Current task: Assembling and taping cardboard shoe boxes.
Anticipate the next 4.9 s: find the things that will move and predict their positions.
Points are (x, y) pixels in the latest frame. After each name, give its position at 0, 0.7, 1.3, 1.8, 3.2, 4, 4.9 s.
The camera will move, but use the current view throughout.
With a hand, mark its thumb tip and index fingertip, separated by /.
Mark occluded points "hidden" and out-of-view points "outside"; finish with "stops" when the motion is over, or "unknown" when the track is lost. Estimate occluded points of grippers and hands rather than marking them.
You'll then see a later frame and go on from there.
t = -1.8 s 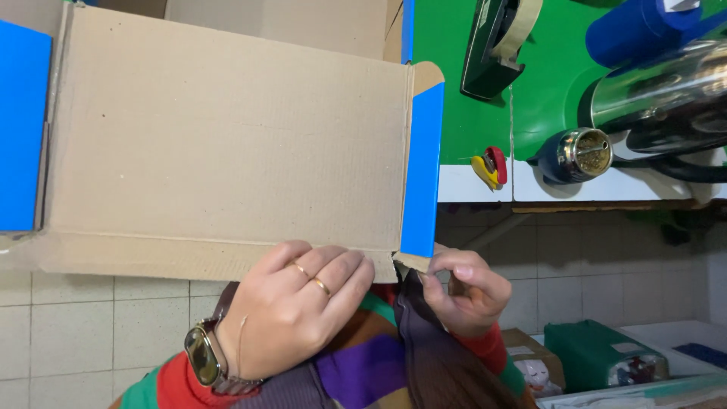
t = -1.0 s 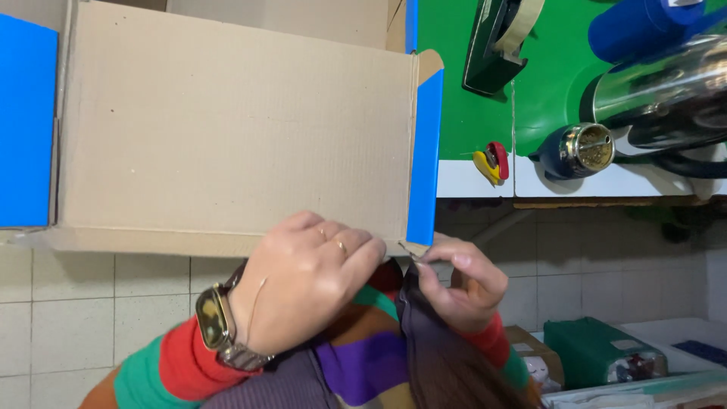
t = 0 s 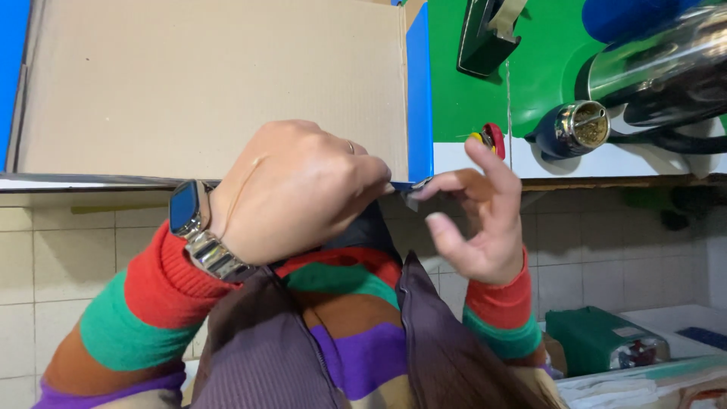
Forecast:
blue shoe box with white stripes: (216, 91) (211, 82) (213, 84) (210, 82) (201, 40) (197, 47) (201, 50)
left hand: (379, 192)/(355, 192) (379, 183)/(365, 178) (375, 170)/(368, 167) (373, 168)/(366, 170) (392, 116)/(386, 103) (407, 135)/(376, 123) (402, 132)/(362, 124)
right hand: (433, 218)/(477, 143) (422, 180)/(433, 145) (425, 173)/(433, 153) (419, 166)/(417, 151) (433, 114)/(439, 94) (440, 96)/(436, 104) (428, 113)/(435, 98)

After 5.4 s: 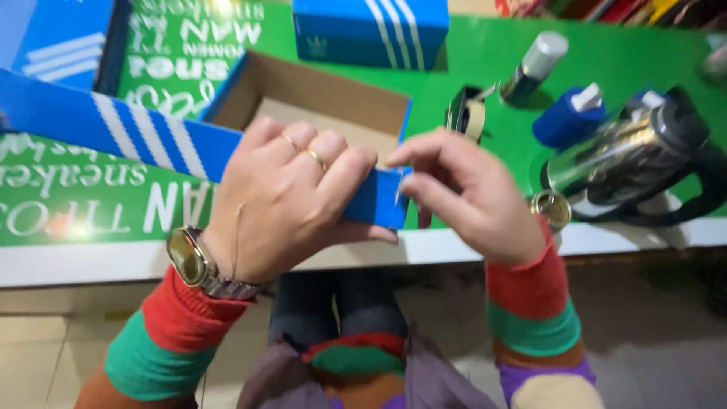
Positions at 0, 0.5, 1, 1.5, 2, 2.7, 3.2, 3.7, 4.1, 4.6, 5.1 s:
blue shoe box with white stripes: (267, 136) (266, 128) (265, 137) (274, 148) (294, 140) (280, 143) (289, 139) (288, 139) (287, 138) (282, 137) (279, 142)
strip of clear tape: hidden hidden hidden hidden hidden hidden hidden (463, 157) (468, 163) (467, 175) (469, 178)
left hand: (389, 232)/(359, 159) (398, 244)/(372, 157) (359, 237)/(305, 181) (260, 236)/(239, 192) (310, 242)/(272, 215) (274, 245)/(274, 215) (279, 244)/(279, 215) (279, 243)/(271, 214) (280, 242)/(269, 211) (277, 235)/(252, 205) (273, 235)/(231, 198)
right hand: (412, 179)/(401, 168) (414, 186)/(400, 180) (375, 168)/(360, 167) (336, 260)/(319, 205) (362, 270)/(353, 250) (472, 183)/(490, 163) (463, 148)/(462, 150) (471, 168)/(469, 165) (468, 170)/(469, 174) (472, 178)/(468, 183) (472, 181)/(469, 185)

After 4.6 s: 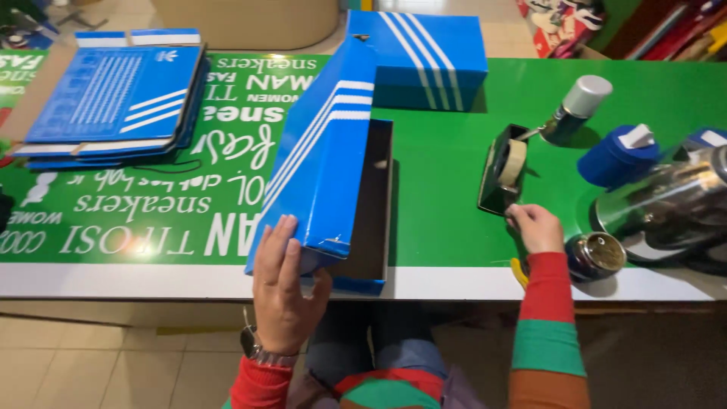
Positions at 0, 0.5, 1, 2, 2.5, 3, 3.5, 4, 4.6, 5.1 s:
blue shoe box with white stripes: (324, 176) (317, 183) (310, 190) (325, 174) (327, 172) (328, 173) (326, 177) (326, 182) (330, 187) (333, 177)
strip of clear tape: (508, 204) (509, 207) (492, 242) (362, 244) (366, 243) (368, 245) (364, 251) (370, 253) (378, 260) (353, 245)
left hand: (316, 264)/(295, 239) (312, 264)/(278, 233) (311, 265)/(274, 229) (338, 267)/(328, 231) (341, 265)/(334, 238) (342, 268)/(363, 242) (339, 264)/(352, 232) (344, 268)/(358, 234) (354, 274)/(372, 240) (332, 268)/(337, 232)
right hand: (513, 208)/(510, 212) (513, 211)/(511, 215) (493, 237)/(498, 239) (375, 234)/(379, 250) (375, 229)/(379, 247) (377, 232)/(379, 248) (369, 244)/(383, 249) (367, 242)/(400, 255) (378, 248)/(403, 262) (396, 232)/(387, 248)

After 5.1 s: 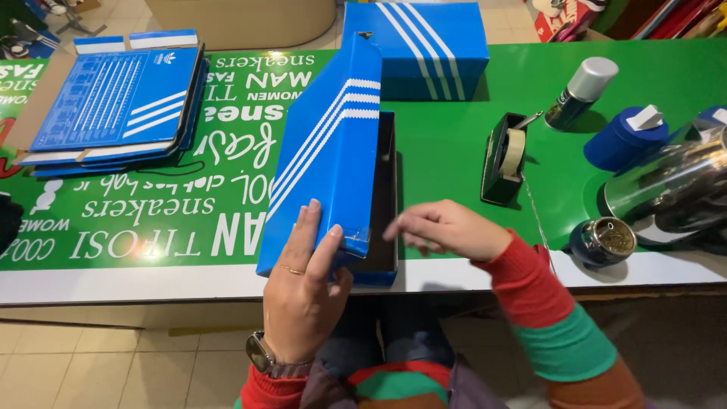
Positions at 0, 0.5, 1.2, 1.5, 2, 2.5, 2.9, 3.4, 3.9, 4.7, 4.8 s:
blue shoe box with white stripes: (329, 170) (330, 173) (329, 173) (333, 175) (333, 175) (333, 177) (329, 183) (334, 188) (362, 175) stops
strip of clear tape: (356, 239) (361, 244) (362, 243) (374, 246) (379, 252) (376, 255) (297, 215) (297, 215) (297, 215) hidden hidden
left hand: (337, 262)/(338, 226) (338, 263)/(330, 226) (333, 266)/(345, 229) (342, 268)/(357, 231) (350, 273)/(368, 237) (349, 272)/(365, 235) (322, 246)/(271, 203) (350, 274)/(304, 226) (395, 277)/(365, 182) (499, 244)/(486, 207) (498, 228)/(486, 199)
right hand: (400, 225)/(391, 241) (353, 246)/(335, 225) (397, 210)/(388, 218) (395, 249)/(393, 249) (391, 251)/(382, 254) (384, 251)/(387, 262) (362, 288)/(359, 250) (436, 254)/(417, 247) (507, 193)/(525, 175) (500, 195)/(494, 194) (499, 198)/(493, 196)

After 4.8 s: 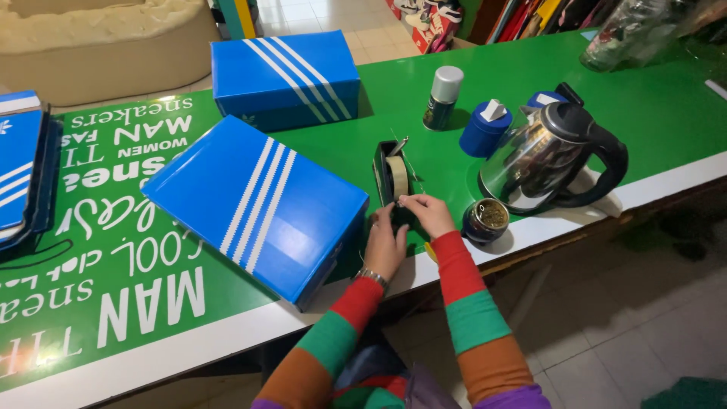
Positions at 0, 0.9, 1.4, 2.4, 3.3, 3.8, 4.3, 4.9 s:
blue shoe box with white stripes: (261, 210) (261, 210) (261, 210) (251, 213) (188, 238) (179, 247) (187, 241) (205, 234)
strip of clear tape: (399, 199) (401, 225) (405, 222) (407, 239) (387, 274) (370, 305) hidden hidden
left hand: (407, 227)/(391, 203) (395, 214)/(387, 203) (390, 214)/(381, 201) (340, 204)/(326, 183) (315, 291)/(290, 267) (320, 328)/(298, 309) (325, 246)/(297, 189) (324, 275)/(316, 189)
right hand: (405, 199)/(401, 198) (413, 234)/(408, 240) (412, 233)/(416, 237) (407, 261)/(411, 232) (338, 227)/(358, 165) (370, 354)/(360, 270) (329, 297)/(350, 183) (338, 284)/(356, 169)

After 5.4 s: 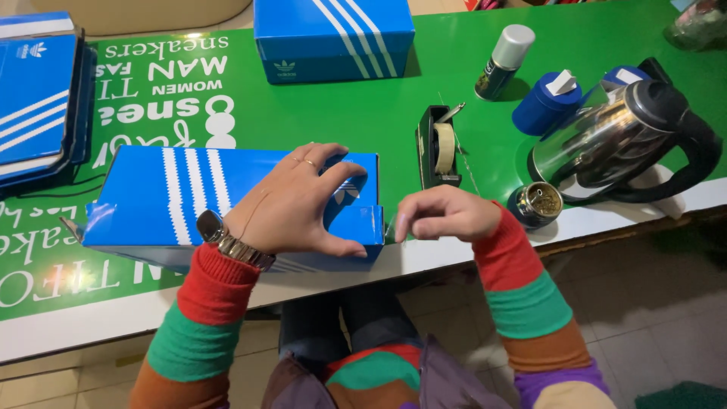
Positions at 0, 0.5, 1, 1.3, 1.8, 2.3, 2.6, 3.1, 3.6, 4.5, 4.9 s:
strip of clear tape: (391, 231) (383, 225) (381, 224) (381, 224) (377, 223) (376, 224) (374, 226) (378, 225) (366, 231) stops
right hand: (417, 233)/(404, 236) (397, 229)/(401, 239) (395, 226)/(397, 238) (391, 228)/(392, 238) (384, 232)/(387, 239) (382, 236)/(383, 243) (376, 239)/(385, 249) (375, 253)/(387, 237) (395, 250)/(375, 244) (381, 231)/(342, 234) (444, 229)/(417, 210)

